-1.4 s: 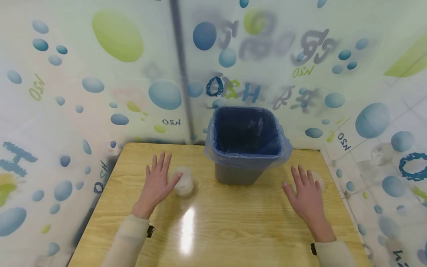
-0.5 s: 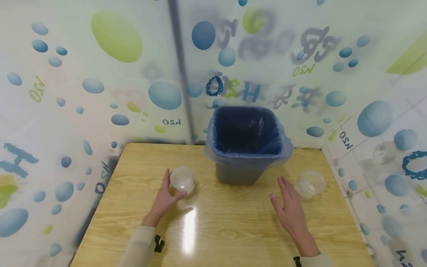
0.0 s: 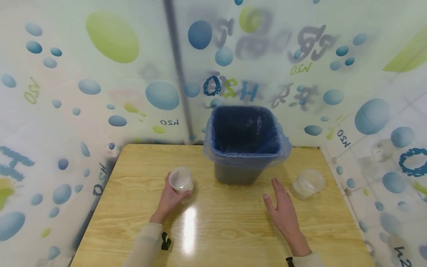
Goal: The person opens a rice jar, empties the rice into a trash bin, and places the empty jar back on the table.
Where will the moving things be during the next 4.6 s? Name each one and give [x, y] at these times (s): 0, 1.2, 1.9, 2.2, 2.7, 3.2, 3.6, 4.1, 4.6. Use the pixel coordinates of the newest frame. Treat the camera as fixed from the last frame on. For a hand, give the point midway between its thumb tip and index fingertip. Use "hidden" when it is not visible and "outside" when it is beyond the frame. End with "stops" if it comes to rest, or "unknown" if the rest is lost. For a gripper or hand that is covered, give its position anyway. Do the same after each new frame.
clear plastic rice jar: [181, 182] [204, 189] [221, 200] [224, 200] [224, 201] [224, 201] [224, 203] stops
clear round jar lid: [180, 178] [206, 186] [226, 198] [230, 199] [231, 199] [235, 198] stops
left hand: [178, 182] [201, 190] [218, 200] [222, 200] [222, 200] [219, 201] [220, 203] stops
right hand: [266, 188] [260, 189] [239, 190] [228, 191] [223, 193] [226, 190] [226, 191] [226, 189] [227, 193]

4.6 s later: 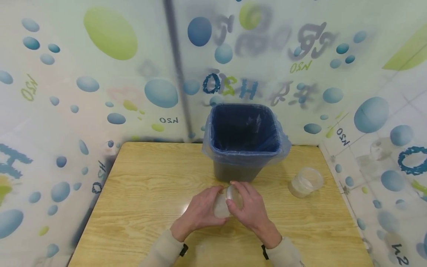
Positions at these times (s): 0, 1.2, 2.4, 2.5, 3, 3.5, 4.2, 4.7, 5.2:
clear plastic rice jar: [223, 203] [223, 192] stops
clear round jar lid: [234, 199] [236, 188] [236, 193] stops
left hand: [222, 203] [221, 192] stops
right hand: [226, 191] [229, 183] [228, 194] [228, 194] [233, 182] [228, 185] [229, 194] [233, 186] [231, 185]

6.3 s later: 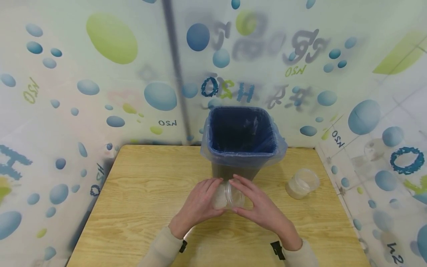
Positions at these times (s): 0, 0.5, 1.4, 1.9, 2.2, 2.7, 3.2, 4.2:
right hand: [228, 196] [233, 185] [228, 188] [228, 192] [231, 187] [233, 183] [229, 187] [228, 193]

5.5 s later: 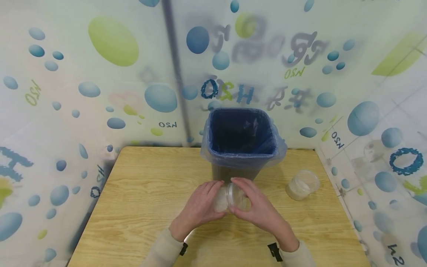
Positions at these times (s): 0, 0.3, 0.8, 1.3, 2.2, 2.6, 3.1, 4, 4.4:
clear round jar lid: [238, 196] [239, 195] [240, 195] [239, 196] [238, 196] [236, 197] [236, 196] [244, 195] [250, 198]
right hand: [227, 195] [232, 187] [230, 189] [229, 194] [228, 192] [228, 197] [228, 195] [234, 194] [241, 195]

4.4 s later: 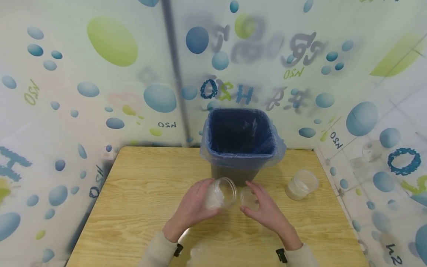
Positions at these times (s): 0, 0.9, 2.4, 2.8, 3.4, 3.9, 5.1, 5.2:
clear plastic rice jar: [219, 194] [213, 191] [205, 174] [204, 163] [202, 163] [200, 158] [196, 151] [196, 151]
clear round jar lid: [249, 198] [254, 205] stops
left hand: [214, 197] [207, 192] [200, 176] [199, 164] [197, 164] [193, 159] [190, 153] [189, 153]
right hand: [240, 195] [245, 203] [255, 194] [263, 189] [284, 155] [277, 138] [268, 143] [268, 143]

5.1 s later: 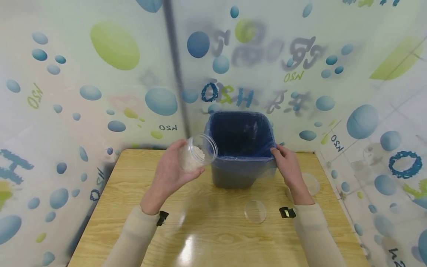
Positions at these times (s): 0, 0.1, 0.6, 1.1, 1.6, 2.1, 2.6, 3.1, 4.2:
clear plastic rice jar: [197, 154] [197, 153] [196, 151] [198, 146] [200, 140] [203, 137] [205, 137] [206, 137] [211, 138]
left hand: [190, 156] [190, 155] [189, 153] [191, 147] [193, 141] [197, 137] [199, 137] [200, 137] [202, 138]

